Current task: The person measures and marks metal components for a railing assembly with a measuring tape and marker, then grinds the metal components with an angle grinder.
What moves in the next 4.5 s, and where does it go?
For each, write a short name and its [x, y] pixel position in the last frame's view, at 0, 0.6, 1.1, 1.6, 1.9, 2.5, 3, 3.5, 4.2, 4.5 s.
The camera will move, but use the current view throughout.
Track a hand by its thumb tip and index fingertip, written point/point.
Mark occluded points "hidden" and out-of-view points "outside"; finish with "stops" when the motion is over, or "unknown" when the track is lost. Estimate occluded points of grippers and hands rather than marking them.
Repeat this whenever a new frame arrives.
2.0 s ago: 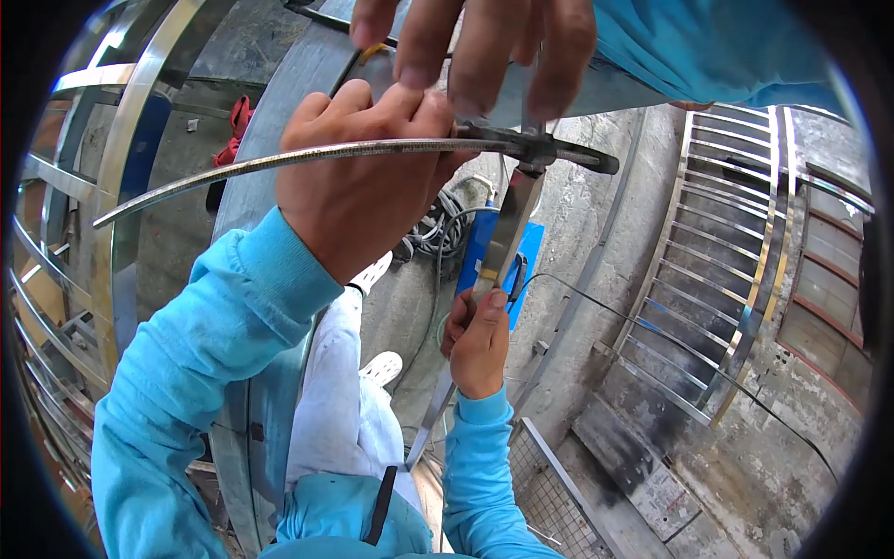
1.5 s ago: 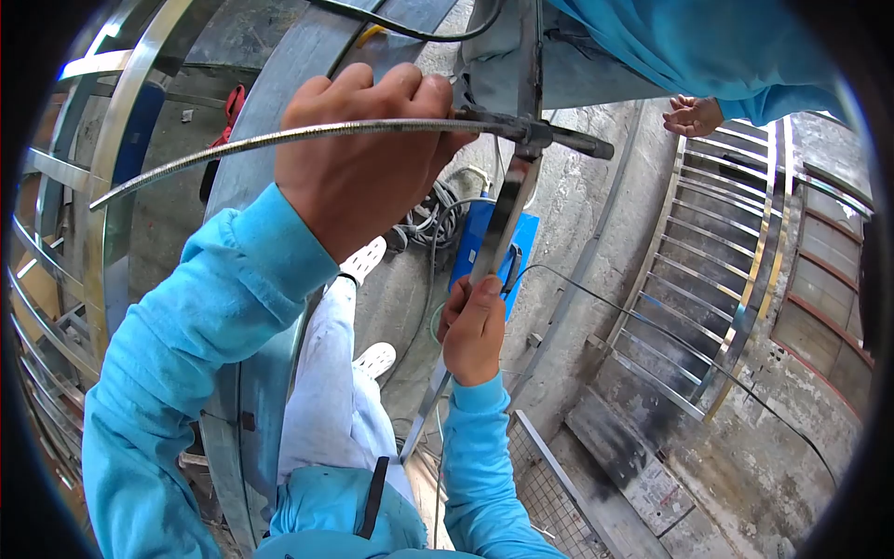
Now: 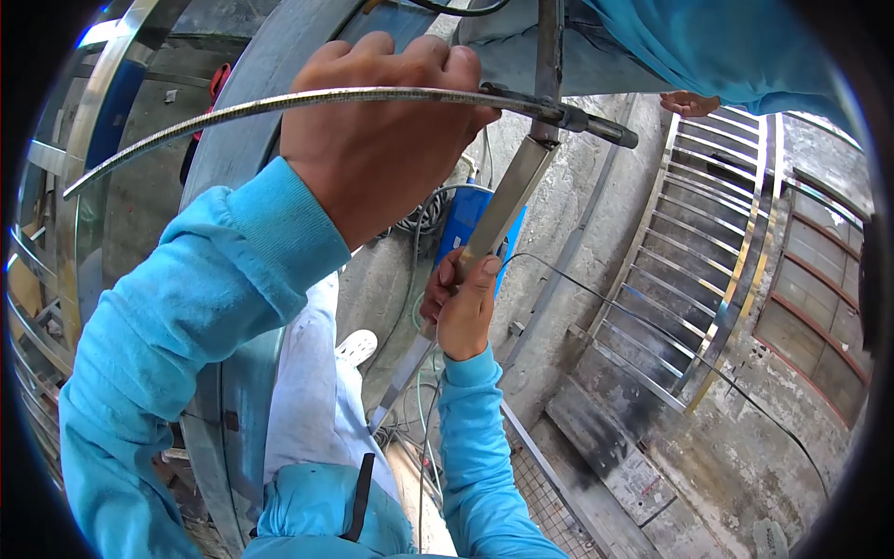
metal F-clamp: [405, 95] [420, 98] [431, 107] [424, 93] [423, 82] [413, 93] [441, 74] [420, 91] [396, 59] [396, 59]
rectangular stainless steel tube: [468, 268] [578, 286] [616, 272] [572, 305] [555, 327] [553, 402] outside hidden hidden hidden
left hand: [471, 110]/[444, 79] [470, 114]/[445, 92] [465, 117]/[446, 95] [484, 112]/[442, 86] [492, 111]/[445, 88] [490, 112]/[442, 85] [508, 104]/[458, 79] [489, 108]/[495, 38] [297, 299]/[258, 173] [344, 472]/[320, 441]
right hand: [500, 256]/[441, 279] [484, 255]/[440, 289] [493, 265]/[451, 295] [510, 266]/[464, 315] [529, 262]/[483, 324] [499, 262]/[469, 291] [493, 343]/[479, 348] [524, 430]/[517, 444] outside/[566, 557] outside

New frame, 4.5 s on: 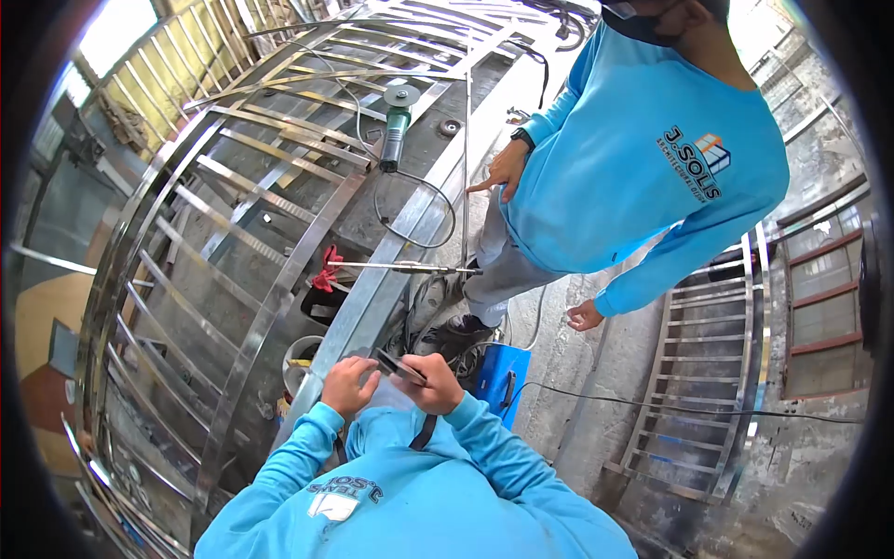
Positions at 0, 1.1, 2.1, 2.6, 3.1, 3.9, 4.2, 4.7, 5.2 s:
metal F-clamp: [408, 267] [408, 267] [408, 267] [408, 267] [408, 267] [408, 267] [408, 267] [425, 273] [431, 266]
rectangular stainless steel tube: [401, 370] [331, 454] [282, 469] [288, 476] [271, 480] stops
left hand: [379, 378]/[375, 366] [363, 457]/[346, 448] [340, 463]/[328, 471] [342, 458]/[330, 464] [366, 467]/[367, 481] [351, 348]/[349, 354] [393, 320]/[390, 301] [391, 271]/[374, 263] [396, 262]/[372, 261]
right hand: [393, 382]/[408, 382] [347, 459]/[343, 432] [408, 357]/[411, 356] [421, 346]/[426, 345] [406, 345]/[407, 342] [387, 324]/[387, 318] [380, 304]/[379, 291] [433, 281]/[419, 273] [447, 252]/[430, 264]

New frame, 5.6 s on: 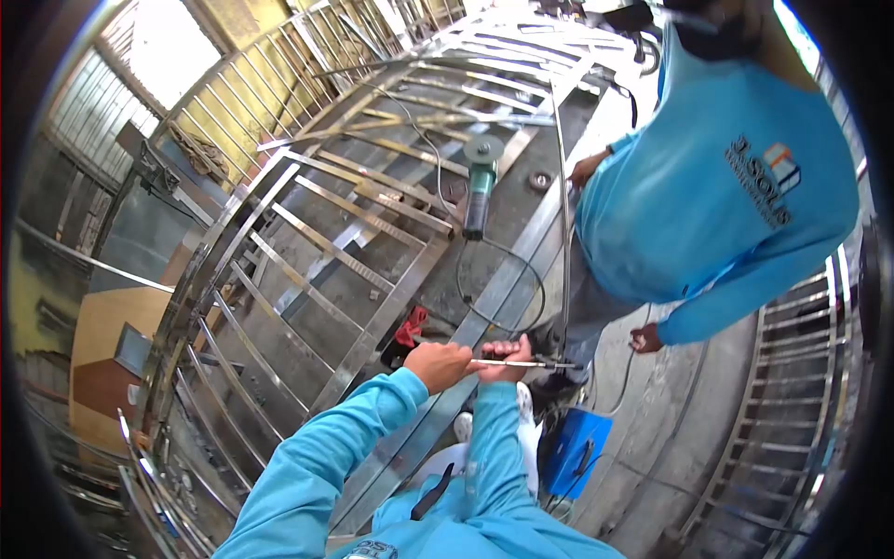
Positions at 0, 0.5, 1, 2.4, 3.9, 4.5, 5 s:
metal F-clamp: [506, 363] [518, 359] [516, 357] [492, 387] [375, 268] [385, 281] [385, 281]
left hand: [479, 367]/[454, 361] [484, 367]/[458, 360] [487, 365]/[460, 359] [470, 386]/[442, 384] [379, 290]/[371, 295] [444, 423]/[433, 389] [447, 431]/[432, 390]
right hand: [527, 334]/[516, 346] [531, 336]/[520, 351] [514, 350]/[509, 349] [491, 375]/[484, 385] [574, 444]/[576, 445] outside [497, 539]/[493, 544]

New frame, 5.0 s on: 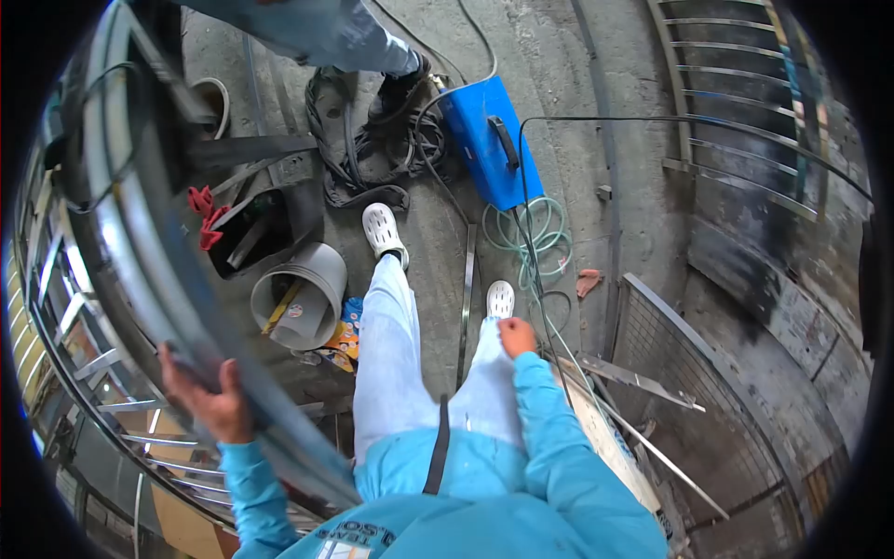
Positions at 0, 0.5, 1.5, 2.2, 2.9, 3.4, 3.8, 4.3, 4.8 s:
rectangular stainless steel tube: [467, 300] [471, 258] [318, 211] [304, 177] [296, 179] [299, 176] [313, 185] [281, 274] [219, 389]
left hand: [229, 361]/[163, 344] [169, 388]/[141, 375] [109, 290]/[96, 284] [128, 221]/[122, 221] [127, 229]/[123, 229] [126, 229]/[122, 229] [129, 226]/[124, 227] [228, 323]/[205, 285] [208, 412]/[193, 403]
right hand: [499, 321]/[502, 327] [462, 265]/[478, 260] [307, 222]/[337, 241] [287, 182]/[316, 203] [277, 184]/[311, 206] [276, 188]/[310, 210] [286, 194]/[316, 219] [266, 299]/[274, 278] unknown

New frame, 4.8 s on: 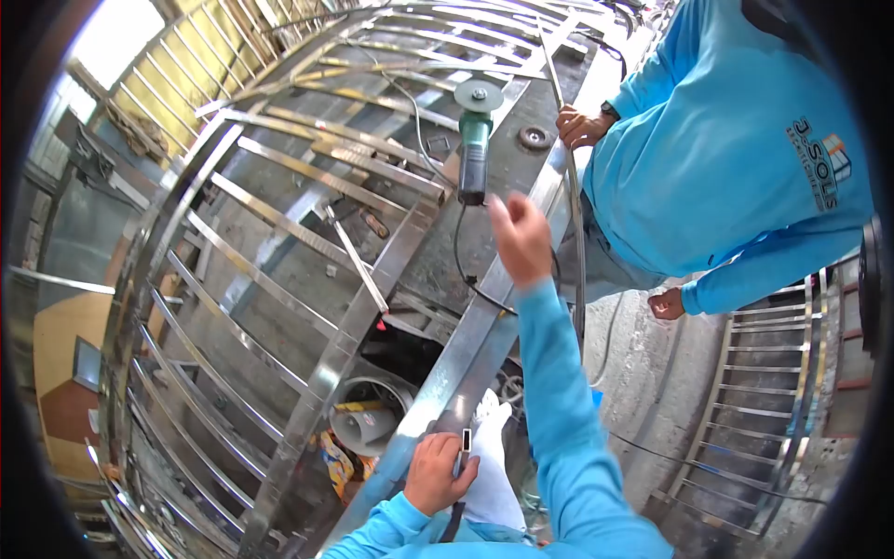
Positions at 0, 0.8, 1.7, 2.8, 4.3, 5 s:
rectangular stainless steel tube: [462, 454] [430, 493] stops
green angle grinder: [475, 140] [518, 293] [639, 472] [547, 398] [534, 397] [560, 409]
left hand: [477, 463]/[465, 451] [550, 446]/[555, 358] [571, 504]/[605, 473] [534, 272]/[551, 244] [527, 275]/[541, 247] [531, 279]/[541, 249]
right hand: [491, 206]/[505, 206] [586, 409]/[576, 335] [670, 494]/[665, 459] [542, 409]/[563, 409] [532, 409]/[556, 406] [555, 420]/[562, 404]

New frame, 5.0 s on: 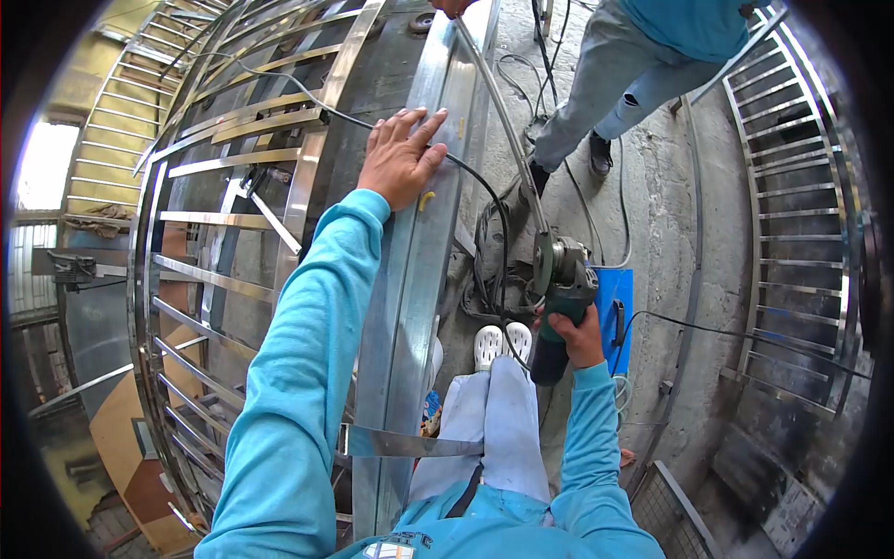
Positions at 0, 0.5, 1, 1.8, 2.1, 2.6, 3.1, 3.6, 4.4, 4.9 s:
green angle grinder: [563, 300] [554, 304] [553, 310] [553, 351] [556, 350] [500, 296] [498, 290] [495, 288] [490, 286] [475, 319]
left hand: [442, 149]/[442, 112] [442, 147]/[440, 111] [431, 145]/[424, 119] [458, 224]/[465, 199] [395, 297]/[388, 285] [381, 357]/[378, 345] stops
right hand: [550, 316]/[558, 294] [542, 317]/[549, 298] [535, 335]/[559, 306] [527, 389]/[588, 335] [538, 385]/[592, 334] [509, 342]/[514, 276] [507, 335]/[516, 268] [502, 335]/[512, 268] [498, 330]/[506, 263] [490, 365]/[501, 290]

